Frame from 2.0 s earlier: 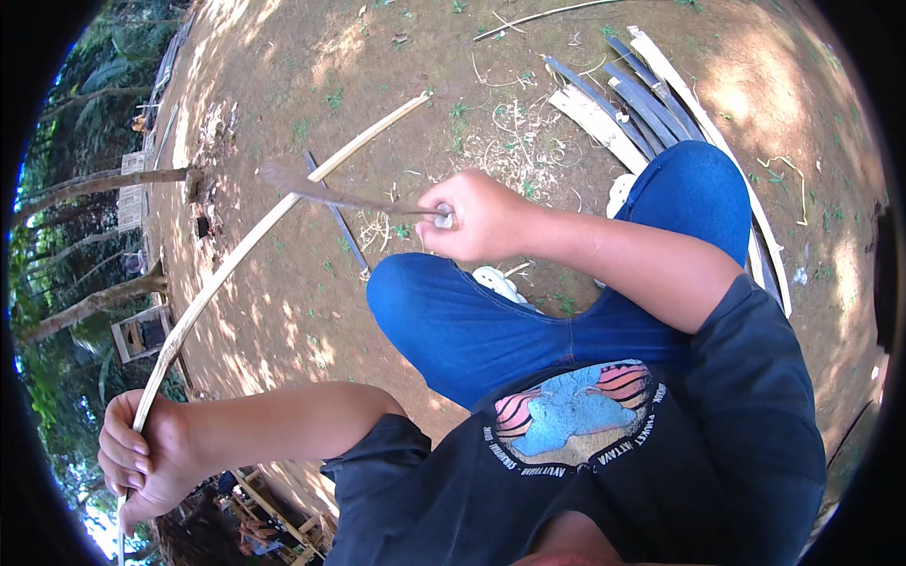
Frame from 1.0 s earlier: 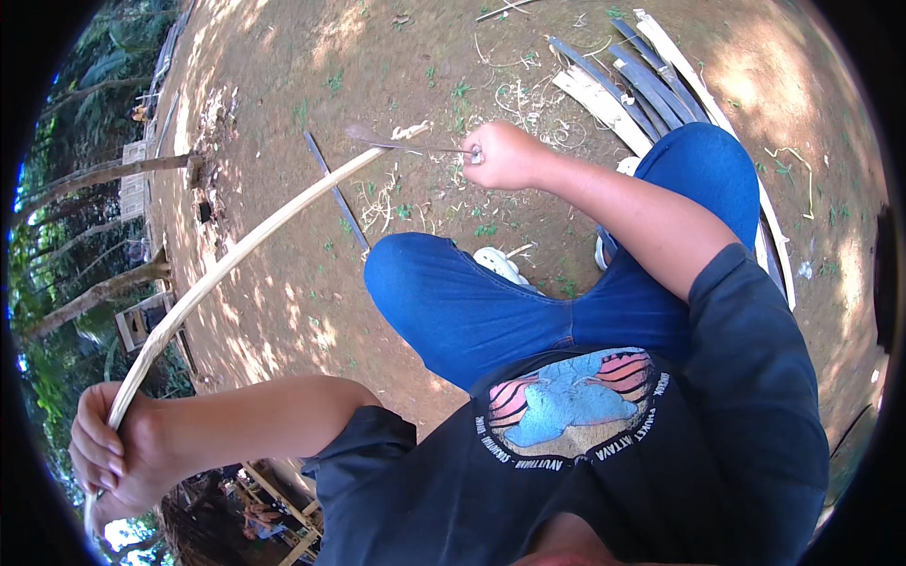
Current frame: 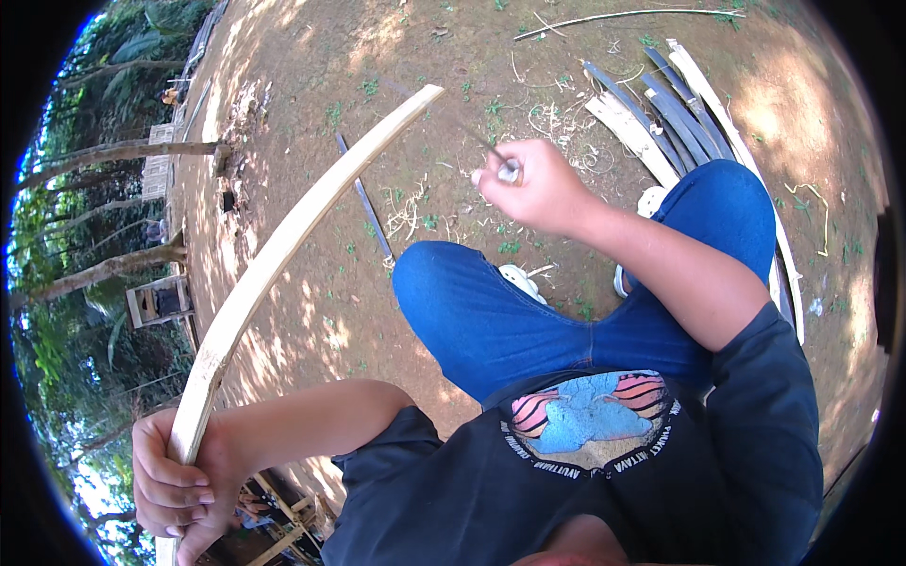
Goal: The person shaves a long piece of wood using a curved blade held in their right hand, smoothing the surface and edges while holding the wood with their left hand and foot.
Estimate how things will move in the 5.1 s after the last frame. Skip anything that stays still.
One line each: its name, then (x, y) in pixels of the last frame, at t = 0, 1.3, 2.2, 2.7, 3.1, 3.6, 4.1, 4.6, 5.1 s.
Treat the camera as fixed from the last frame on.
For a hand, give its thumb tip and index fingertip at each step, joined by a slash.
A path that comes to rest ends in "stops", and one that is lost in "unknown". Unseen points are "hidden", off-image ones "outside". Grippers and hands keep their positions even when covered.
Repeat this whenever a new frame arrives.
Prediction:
long bamboo strip, pale inside and dark outside: (269, 259) (271, 237) (276, 239) (278, 242) (263, 260) (296, 249) (295, 233) (287, 226) (277, 260)
curved sickle with wooden handle: (488, 149) (468, 180) (472, 164) (449, 205) (516, 123) (446, 224) (468, 185) (456, 197) (485, 180)
left hand: outside/(183, 529) (154, 546)/(147, 486) (128, 522)/(137, 464) (122, 516)/(130, 468) (156, 519)/(155, 459) (166, 514)/(169, 447) (141, 478)/(149, 408) (133, 478)/(144, 403) (121, 518)/(131, 466)
right hand: (482, 181)/(494, 192) (467, 213)/(479, 221) (484, 195)/(494, 201) (470, 231)/(475, 231) (507, 152)/(520, 164) (465, 249)/(478, 252) (474, 215)/(490, 222) (470, 228)/(491, 236) (499, 210)/(516, 213)

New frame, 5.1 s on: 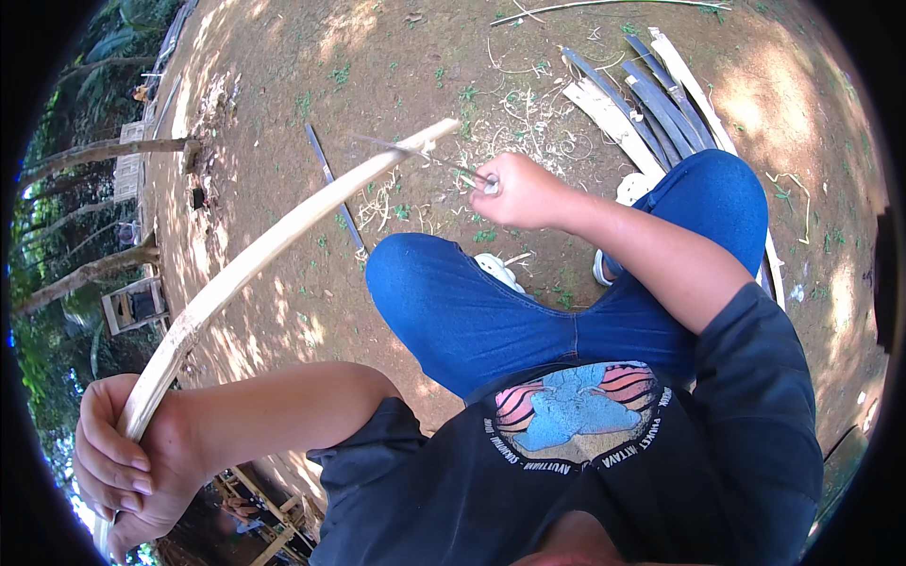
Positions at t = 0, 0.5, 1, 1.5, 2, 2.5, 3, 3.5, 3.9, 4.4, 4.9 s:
long bamboo strip, pale inside and dark outside: (243, 266) (232, 240) (233, 242) (226, 273) (300, 288) (293, 284) (273, 287) (278, 261) (270, 275) (259, 292) (281, 269)
curved sickle with wooden handle: (460, 170) (453, 161) (428, 184) (520, 130) (487, 132) (420, 260) (396, 275) (440, 179) (427, 213) (403, 278) (419, 259)
right hand: (475, 201)/(493, 204) (466, 193)/(481, 198) (462, 205)/(474, 207) (509, 156)/(516, 165) (462, 186)/(501, 196) (444, 281)/(471, 273) (445, 279)/(456, 273) (468, 199)/(477, 199) (456, 231)/(466, 236) (436, 296)/(455, 291) (449, 271)/(461, 270)

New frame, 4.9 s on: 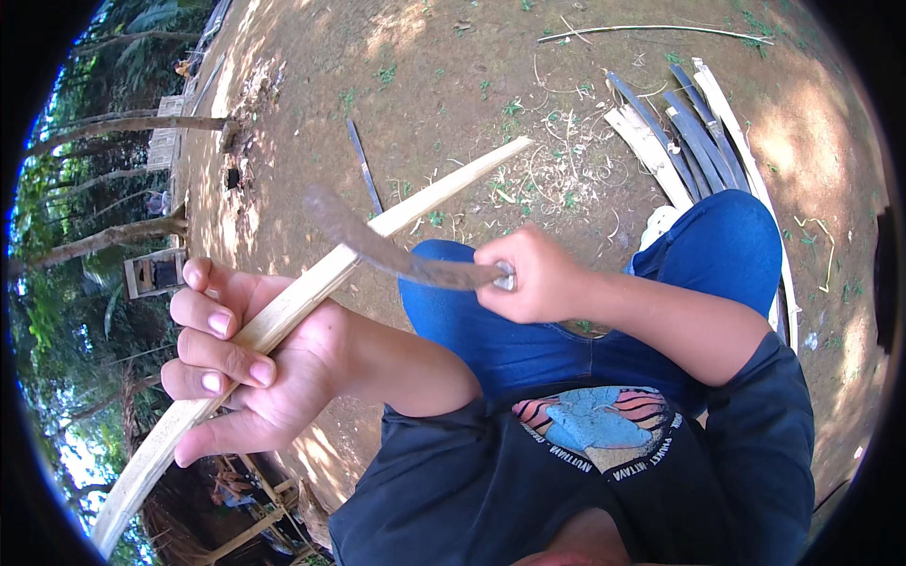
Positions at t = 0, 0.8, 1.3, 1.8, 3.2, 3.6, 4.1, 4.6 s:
long bamboo strip, pale inside and dark outside: (326, 275) (328, 250) (302, 242) (291, 240) (275, 262) (272, 276) (268, 262) (274, 264)
curved sickle with wooden handle: (453, 275) (495, 207) (470, 225) (518, 166) (449, 257) (424, 282) (475, 208) (484, 208)
left hand: (192, 470)/(227, 389) (165, 498)/(188, 430) (143, 488)/(169, 419) (111, 492)/(137, 447) (121, 486)/(136, 438) (118, 496)/(137, 451) (106, 478)/(130, 434) (108, 513)/(130, 462)
right hand: (481, 289)/(492, 289) (503, 238)/(520, 244) (487, 261)/(490, 257) (523, 203)/(533, 208) (497, 265)/(505, 264) (474, 293)/(494, 295) (494, 247)/(506, 250) (501, 235)/(517, 241)

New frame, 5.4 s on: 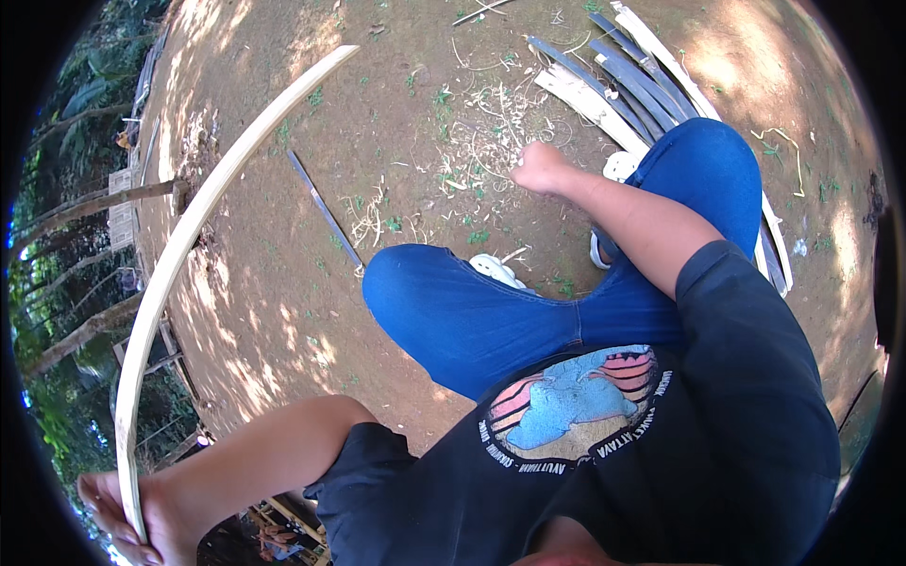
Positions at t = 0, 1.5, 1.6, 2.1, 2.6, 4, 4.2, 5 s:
long bamboo strip, pale inside and dark outside: (191, 222) (360, 140) (365, 138) (360, 138) (296, 129) hidden (238, 213) (205, 250)
curved sickle with wooden handle: (515, 161) (467, 89) (469, 85) (477, 81) (473, 80) (483, 123) (480, 121) (247, 312)
left hand: outside/(150, 555) (325, 127)/(355, 114) (328, 125)/(358, 112) (321, 128)/(347, 108) (311, 128)/(322, 113) unknown
right hand: (511, 173)/(520, 172) (451, 144)/(475, 132) (453, 133)/(477, 126) (461, 117)/(479, 114) (463, 120)/(479, 116) (485, 142)/(493, 116) (468, 147)/(479, 134) (314, 330)/(320, 310)

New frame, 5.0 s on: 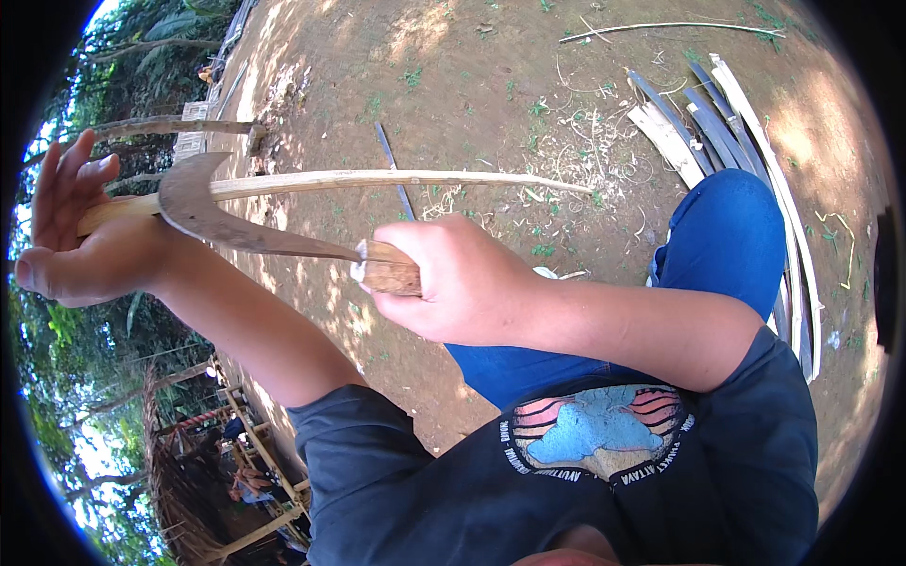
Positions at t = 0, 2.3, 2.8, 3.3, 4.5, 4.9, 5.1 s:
long bamboo strip, pale inside and dark outside: (304, 181) hidden hidden (361, 144) (316, 155) (316, 157) (329, 161)
curved sickle with wooden handle: (326, 250) (562, 231) (571, 227) (598, 220) (308, 226) (449, 217) (369, 243)
right hand: (388, 285)/(398, 268) (538, 255)/(537, 246) (550, 252)/(552, 244) (590, 236)/(592, 227) (333, 285)/(377, 268) (442, 257)/(472, 259) (392, 278)/(418, 275)

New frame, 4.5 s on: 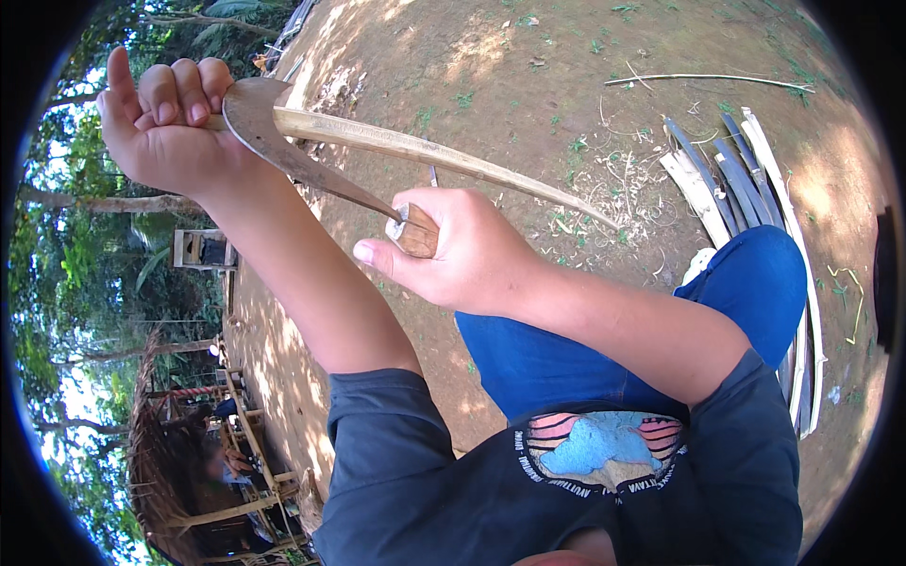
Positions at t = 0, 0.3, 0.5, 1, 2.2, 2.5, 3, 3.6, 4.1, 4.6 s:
long bamboo strip, pale inside and dark outside: (389, 141) (388, 143) (396, 151) (400, 149) (425, 161) (433, 133) (427, 103) (403, 99) (484, 211) (503, 263)
curved sickle with wooden handle: (368, 201) (488, 221) (414, 231) (557, 234) (677, 103) (664, 112) (617, 124) (624, 117) (629, 133) (644, 141)
left hand: (110, 105)/(132, 50) (111, 115)/(130, 72) (111, 113)/(129, 81) (123, 107)/(143, 125) (485, 162)/(468, 154) (496, 142)/(472, 131) (499, 153)/(490, 135) (452, 148)/(448, 133) (465, 268)/(456, 276) (455, 335)/(443, 343)
right hand: (380, 255)/(420, 250) (476, 254)/(502, 262) (429, 266)/(452, 269) (557, 258)/(564, 263) (644, 129)/(661, 144) (635, 138)/(654, 152) (603, 154)/(612, 160) (603, 137)/(614, 144) (651, 147)/(668, 135) (661, 143)/(667, 139)

